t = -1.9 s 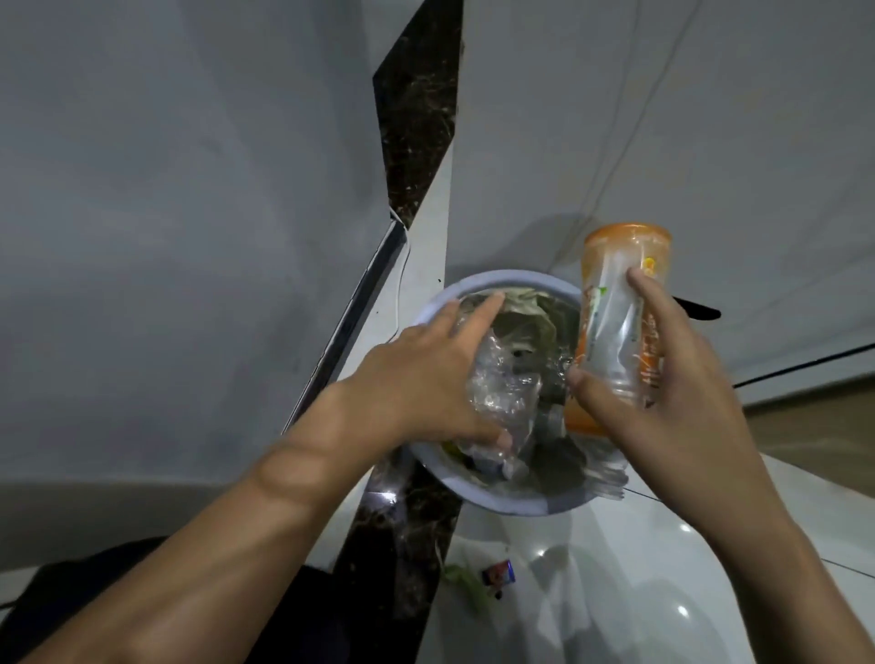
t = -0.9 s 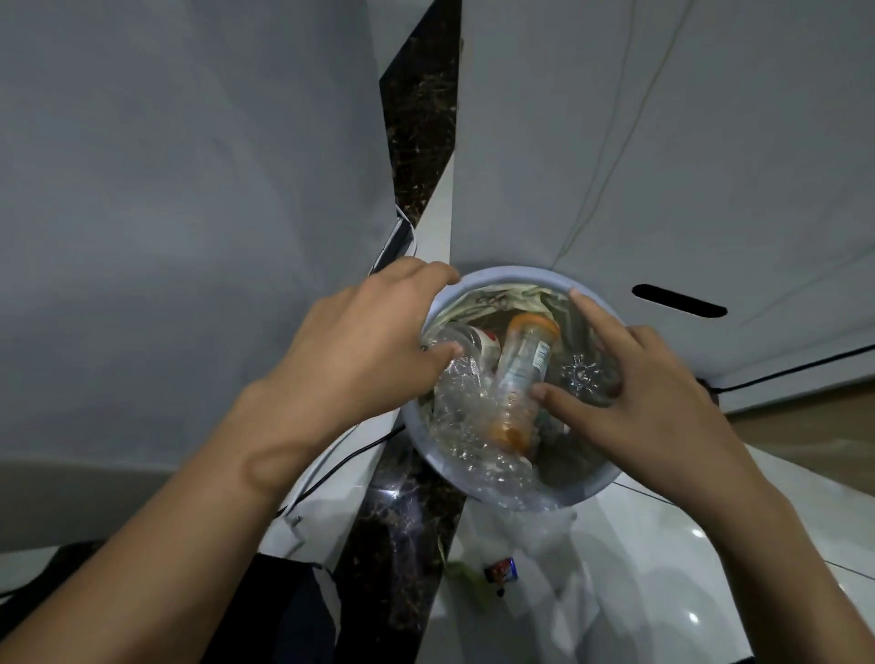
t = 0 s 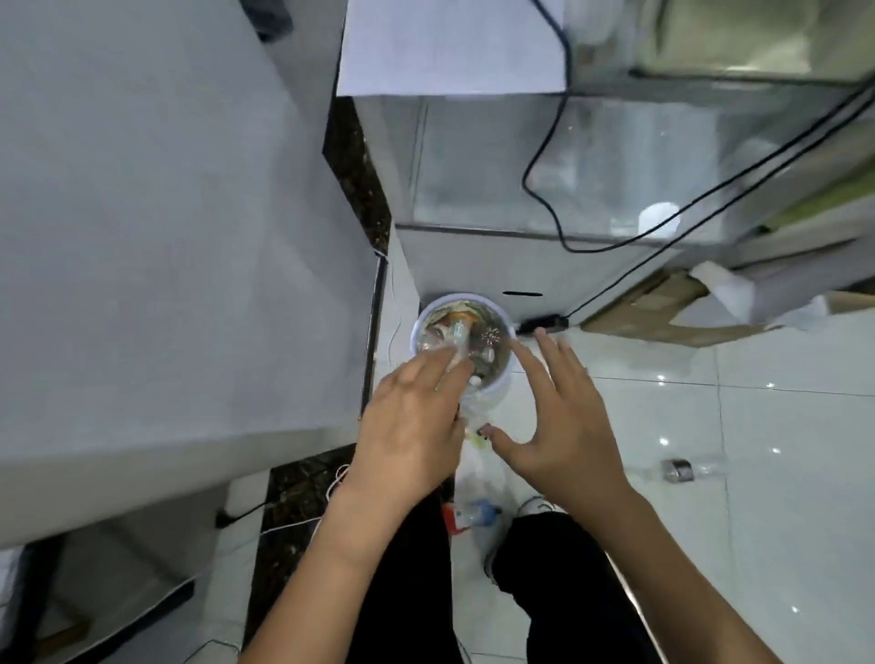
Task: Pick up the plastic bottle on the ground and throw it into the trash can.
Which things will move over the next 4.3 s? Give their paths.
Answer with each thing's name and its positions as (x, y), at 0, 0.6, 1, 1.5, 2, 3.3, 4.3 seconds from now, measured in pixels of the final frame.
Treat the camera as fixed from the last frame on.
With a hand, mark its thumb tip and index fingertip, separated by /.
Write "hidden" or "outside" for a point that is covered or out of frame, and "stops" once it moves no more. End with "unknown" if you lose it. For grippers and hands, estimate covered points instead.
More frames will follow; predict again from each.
left hand: (458, 421)/(466, 366) outside outside unknown
right hand: (486, 421)/(516, 343) outside outside unknown

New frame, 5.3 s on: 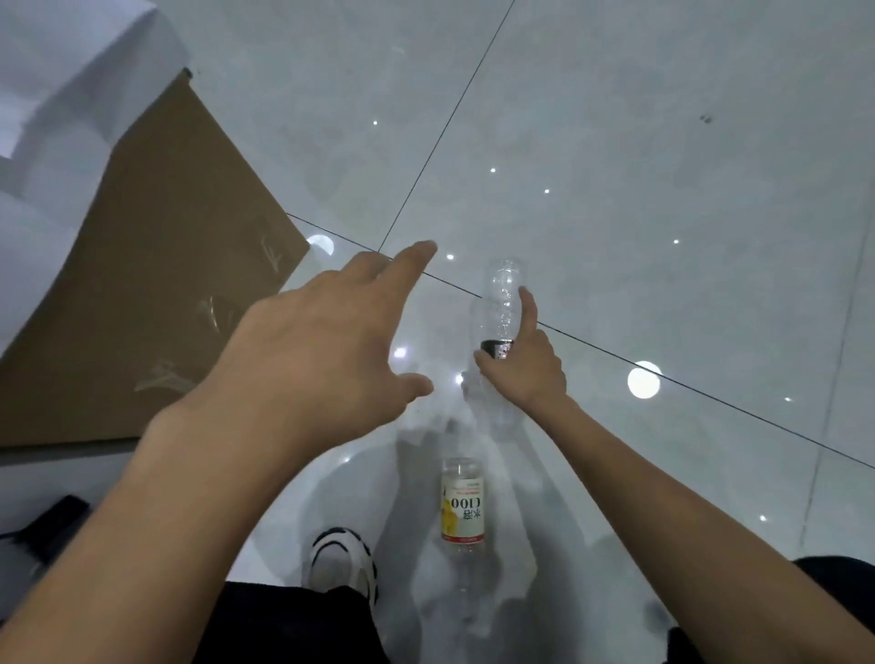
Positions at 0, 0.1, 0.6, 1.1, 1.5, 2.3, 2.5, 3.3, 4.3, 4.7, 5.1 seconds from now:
clear bottle with black label: (500, 323) (520, 298) (556, 278) (428, 232) (431, 237) (426, 241) (413, 228) hidden hidden hidden hidden
C100 bottle with white and yellow label: (463, 520) (463, 520) (463, 520) (463, 520) (467, 516) (481, 364) (540, 298) hidden hidden hidden hidden
left hand: (448, 363)/(443, 209) (460, 348)/(436, 207) (550, 306)/(481, 241) (503, 235)/(419, 218) (485, 227)/(409, 222) (469, 232)/(402, 221) (456, 221)/(402, 223) unknown
right hand: (477, 349)/(527, 285) (494, 329)/(557, 248) (501, 358)/(605, 260) (475, 390)/(506, 336) (445, 498)/(508, 449) (447, 354)/(506, 298) (511, 270)/(552, 237) unknown

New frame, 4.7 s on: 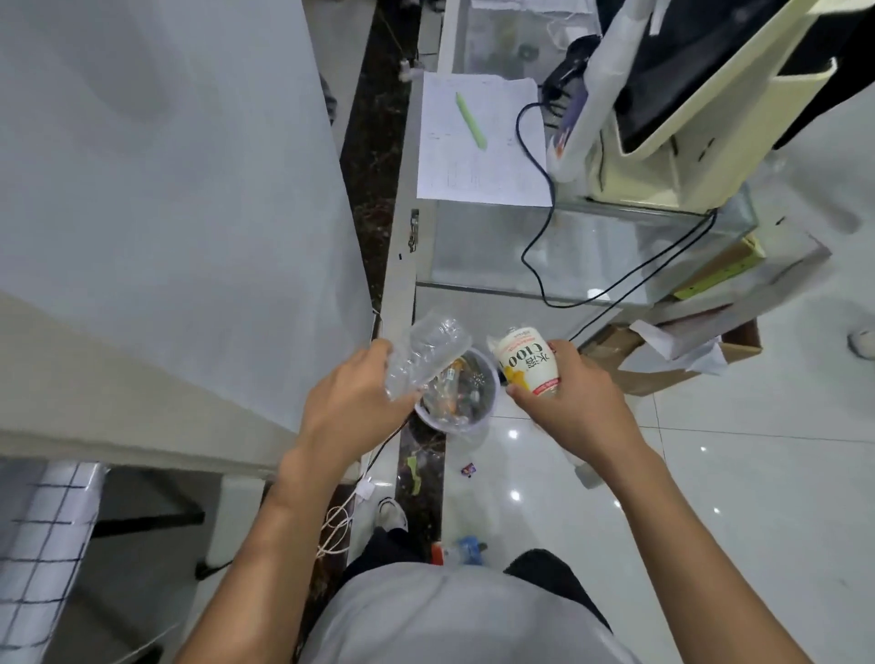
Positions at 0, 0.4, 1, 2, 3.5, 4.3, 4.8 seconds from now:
clear bottle with black label: (421, 360) (420, 341) (430, 367) (437, 358) (447, 372) (447, 372) hidden
C100 bottle with white and yellow label: (528, 366) (536, 333) (480, 373) (464, 391) hidden hidden hidden
left hand: (420, 384)/(394, 352) (428, 358)/(398, 332) (440, 381)/(424, 372) (452, 377)/(445, 363) (453, 417)/(438, 378) (534, 387)/(534, 339) (595, 379)/(605, 327)
right hand: (509, 386)/(539, 350) (514, 351)/(536, 320) (471, 379)/(481, 364) (477, 373)/(484, 355) (461, 404)/(465, 379) (586, 393)/(587, 353) (662, 410)/(676, 365)

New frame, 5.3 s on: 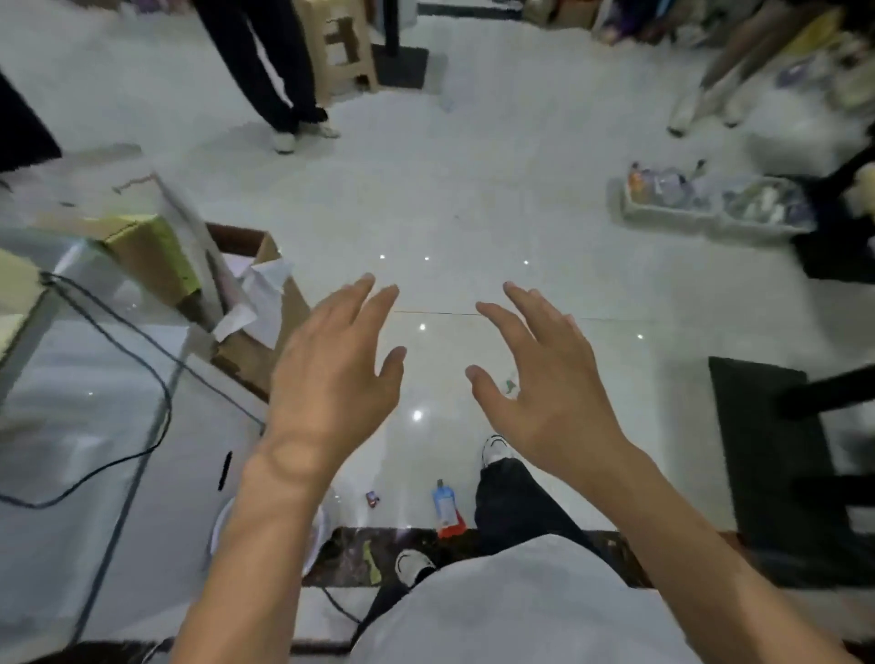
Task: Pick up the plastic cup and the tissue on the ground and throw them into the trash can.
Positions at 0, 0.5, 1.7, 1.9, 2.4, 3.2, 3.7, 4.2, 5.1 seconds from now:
clear bottle with green and white label: (525, 380) (525, 380) (525, 380) (525, 380) (525, 380) (533, 380) (547, 369) (556, 390) (590, 365)
white printed packaging bag: hidden (581, 438) (581, 438) (581, 438) (581, 438) (581, 438) (581, 438) (581, 438) (609, 396)
left hand: (398, 349)/(385, 285) (664, 333)/(692, 275) (755, 239)/(776, 206) (730, 215)/(750, 188) (637, 276)/(646, 253) (537, 385)/(546, 358) (566, 367)/(571, 335) (576, 389)/(578, 356) (607, 366)/(620, 333)
right hand: (474, 364)/(481, 302) (759, 383)/(804, 337) (813, 286)/(847, 268) (787, 260)/(820, 244) (665, 288)/(693, 275) (563, 380)/(581, 371) (575, 386)/(596, 375) (577, 417)/(601, 409) (618, 402)/(618, 399)

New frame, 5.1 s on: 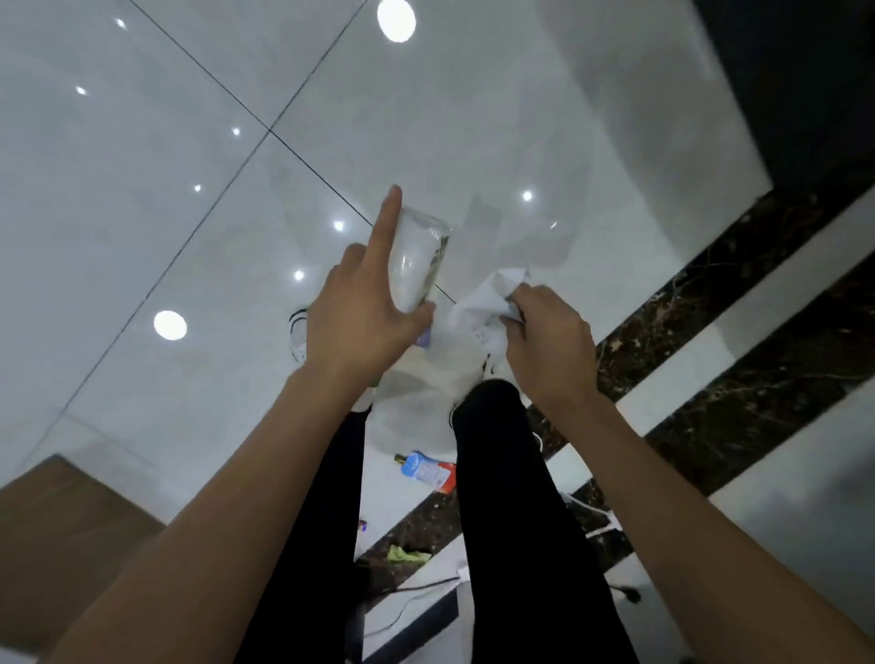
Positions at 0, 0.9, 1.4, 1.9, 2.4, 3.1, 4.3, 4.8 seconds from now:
clear bottle with green and white label: (406, 288) hidden hidden hidden hidden hidden hidden outside
white printed packaging bag: (488, 312) hidden hidden hidden hidden hidden outside outside

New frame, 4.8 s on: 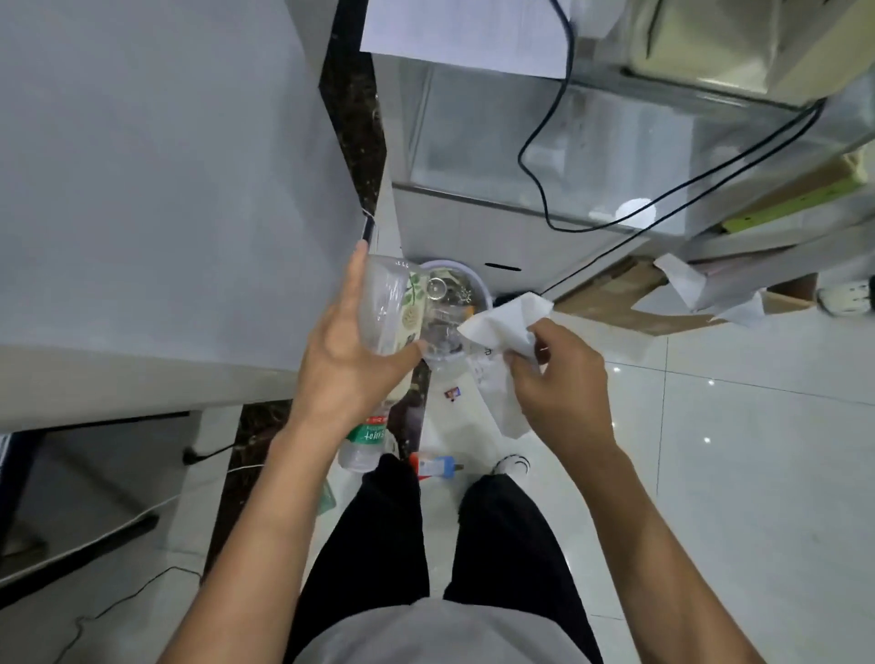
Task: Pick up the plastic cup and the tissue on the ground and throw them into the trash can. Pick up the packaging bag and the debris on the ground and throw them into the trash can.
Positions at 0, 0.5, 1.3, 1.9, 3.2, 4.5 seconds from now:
clear bottle with green and white label: (386, 350) (401, 332) (417, 317) (421, 306) (436, 318) hidden
white printed packaging bag: (503, 349) (452, 329) (449, 315) stops
left hand: (424, 339)/(356, 238) (419, 321)/(379, 279) (432, 309)/(395, 270) (436, 313)/(403, 270) (396, 328)/(406, 293) (713, 577)/(833, 529)
right hand: (512, 350)/(524, 356) (460, 329)/(465, 333) (459, 292)/(460, 291) (467, 302)/(464, 303) (444, 339)/(456, 306) outside

